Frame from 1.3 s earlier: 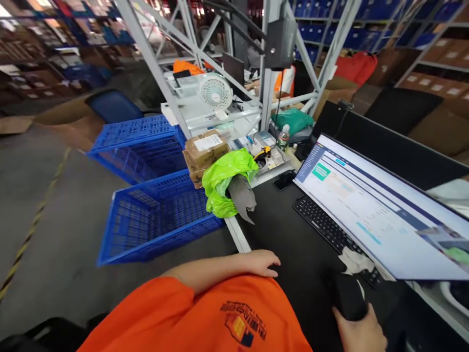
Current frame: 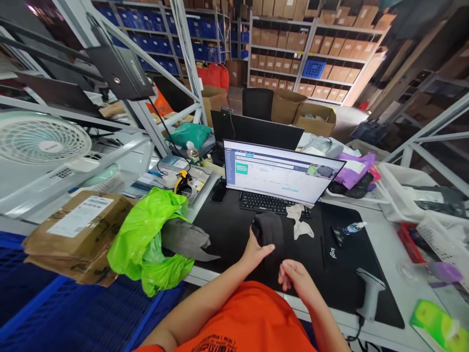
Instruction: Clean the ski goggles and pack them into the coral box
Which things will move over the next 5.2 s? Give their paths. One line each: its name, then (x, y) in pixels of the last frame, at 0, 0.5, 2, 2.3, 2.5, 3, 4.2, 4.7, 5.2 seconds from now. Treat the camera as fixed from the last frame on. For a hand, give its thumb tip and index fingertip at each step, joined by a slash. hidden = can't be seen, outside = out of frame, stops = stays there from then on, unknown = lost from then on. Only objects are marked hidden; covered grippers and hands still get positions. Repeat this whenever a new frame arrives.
black zippered glasses case: (268, 229) (262, 237) (262, 238) (258, 241) (259, 230) stops
gray drawstring pouch: hidden hidden (261, 245) (276, 241) (299, 236) (280, 244) (260, 240) (268, 248) (269, 257)
left hand: (272, 245)/(260, 221) (263, 256)/(266, 222) (255, 262)/(259, 245) (251, 247)/(253, 247) (245, 243)/(248, 245) (256, 262)/(252, 254) (259, 253)/(252, 241) (262, 262)/(262, 244) (266, 269)/(268, 269)
right hand: (281, 259)/(281, 273) (271, 208)/(273, 221) (263, 258)/(268, 245) (281, 246)/(282, 236) (301, 242)/(306, 235) (288, 258)/(286, 240) (286, 251)/(283, 240) (277, 256)/(272, 256) (276, 264)/(277, 266)

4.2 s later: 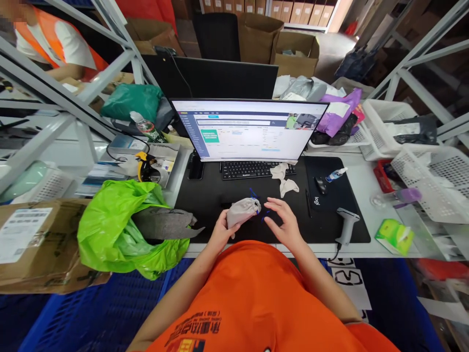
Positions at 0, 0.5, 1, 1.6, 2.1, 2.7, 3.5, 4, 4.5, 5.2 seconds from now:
gray drawstring pouch: (243, 211) (250, 218) (253, 225) (253, 223) (248, 227) (248, 228) (249, 215) (248, 229) stops
clear-lens ski goggles: hidden hidden hidden hidden hidden hidden (279, 213) (280, 215) (264, 212) (268, 210)
left hand: (242, 224)/(235, 213) (246, 232)/(244, 215) (251, 238)/(253, 237) (253, 237)/(248, 212) (247, 230)/(246, 220) (247, 231)/(246, 222) (233, 214)/(234, 218) (240, 232)/(239, 224) (253, 217)/(255, 218) (249, 208)/(252, 209)
right hand: (268, 218)/(264, 208) (261, 223)/(255, 224) (262, 229)/(263, 230) (269, 224)/(268, 230) (264, 232)/(257, 223) (262, 229)/(257, 227) (292, 217)/(290, 215) (303, 217)/(302, 216) (283, 209)/(280, 213) (290, 212)/(285, 209)

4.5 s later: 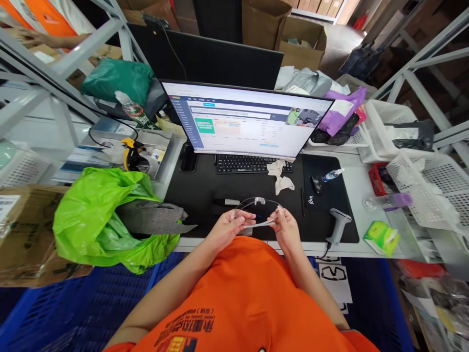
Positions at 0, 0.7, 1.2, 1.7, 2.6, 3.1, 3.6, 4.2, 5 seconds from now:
clear-lens ski goggles: (258, 211) (262, 210) (256, 218) (264, 221) (283, 216) (285, 215) (294, 214) (307, 223) (322, 207)
small spray bottle: (332, 175) (332, 175) (332, 175) (332, 175) (332, 175) (338, 171) (336, 224) (319, 249) (311, 254)
left hand: (246, 217)/(248, 217) (242, 207)/(246, 207) (234, 211)/(239, 209) (253, 223)/(259, 207) (275, 216)/(276, 207) (279, 218)/(277, 209) (285, 216)/(289, 206) (299, 222)/(304, 215) (302, 214)/(308, 215)
right hand: (278, 209)/(275, 213) (285, 213)/(280, 210) (282, 217)/(276, 214) (287, 223)/(280, 219) (335, 185)/(347, 178) (330, 170)/(336, 170) (326, 227)/(342, 205) (312, 253)/(314, 230) (306, 261)/(307, 235)

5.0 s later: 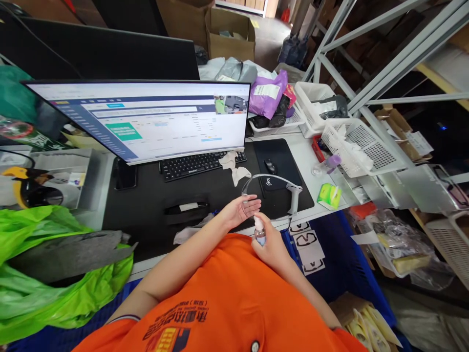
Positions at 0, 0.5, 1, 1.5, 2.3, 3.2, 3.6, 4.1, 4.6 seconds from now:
clear-lens ski goggles: (265, 186) (263, 190) (243, 189) (236, 187) (238, 191) (234, 181) (245, 181) (246, 185) (243, 188)
small spray bottle: (259, 231) (267, 217) (290, 196) (294, 159) stops
white wiping tissue: (228, 160) (228, 160) (228, 160) (228, 160) (228, 160) (271, 169) (247, 186) (251, 190) (254, 190)
left hand: (249, 197)/(256, 196) (251, 197)/(254, 196) (238, 193)/(236, 191) (233, 191)/(229, 188) (233, 195)/(231, 190) (228, 186)/(227, 179) (234, 191)/(233, 183) (238, 198)/(238, 189) (233, 200)/(237, 183)
right hand: (256, 239)/(253, 215) (259, 220)/(266, 197) (285, 189)/(293, 177) (290, 158)/(298, 153) (239, 159)/(237, 160) (279, 167)/(279, 176) (266, 182)/(260, 183) (242, 199)/(244, 200) (244, 189)/(255, 201)

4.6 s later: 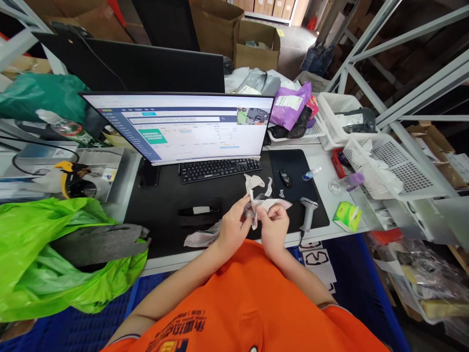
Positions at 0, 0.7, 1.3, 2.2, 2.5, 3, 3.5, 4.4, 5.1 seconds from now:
clear-lens ski goggles: (259, 203) (253, 202) (254, 204) (247, 208) (253, 211) (256, 217) (251, 221) (249, 222) (246, 219)
white wiping tissue: (270, 206) (261, 208) (262, 210) (263, 204) (297, 202) (277, 206) (258, 233) (265, 239) (262, 231)
left hand: (248, 214)/(252, 197) (243, 210)/(247, 195) (244, 212)/(248, 198) (239, 211)/(248, 198) (240, 211)/(253, 201) (242, 214)/(254, 205) (251, 221)/(259, 213) (250, 225)/(256, 220) (248, 221)/(255, 218)
right hand: (260, 206)/(270, 218) (247, 208)/(261, 218) (248, 209)/(264, 217) (270, 199)/(280, 211) (286, 216)/(289, 222) (277, 226)/(285, 234) (258, 231)/(264, 231) (265, 240)/(279, 231) (259, 227)/(275, 226)

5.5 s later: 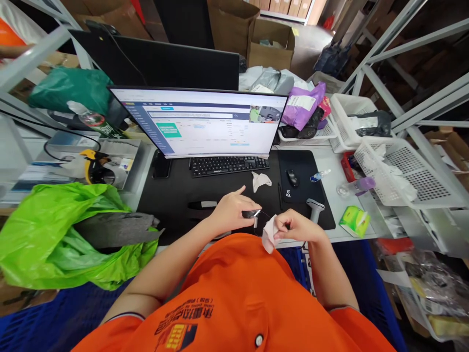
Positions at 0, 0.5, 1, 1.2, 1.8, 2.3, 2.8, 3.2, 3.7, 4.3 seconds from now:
clear-lens ski goggles: (252, 214) (254, 216) (257, 214) (257, 215) (255, 214) (252, 213) (248, 211) (255, 212) (258, 195) (261, 199)
white wiping tissue: (270, 234) (270, 235) (263, 230) (275, 233) (270, 235) (266, 235) (257, 229) (255, 227) (258, 214) (258, 221)
left hand: (253, 216)/(261, 212) (256, 217)/(264, 215) (258, 215)/(266, 213) (257, 215)/(266, 212) (254, 216)/(262, 212) (251, 214)/(259, 211) (250, 212)/(258, 211) (250, 210)/(258, 211) (245, 225)/(250, 206) (248, 226)/(255, 214)
right hand: (271, 238)/(288, 230) (270, 239)/(289, 234) (265, 233)/(283, 230) (275, 236)/(294, 232) (268, 236)/(287, 229) (267, 237)/(286, 231) (260, 228)/(277, 228) (256, 217)/(270, 221) (256, 218)/(272, 221) (263, 215)/(276, 229)

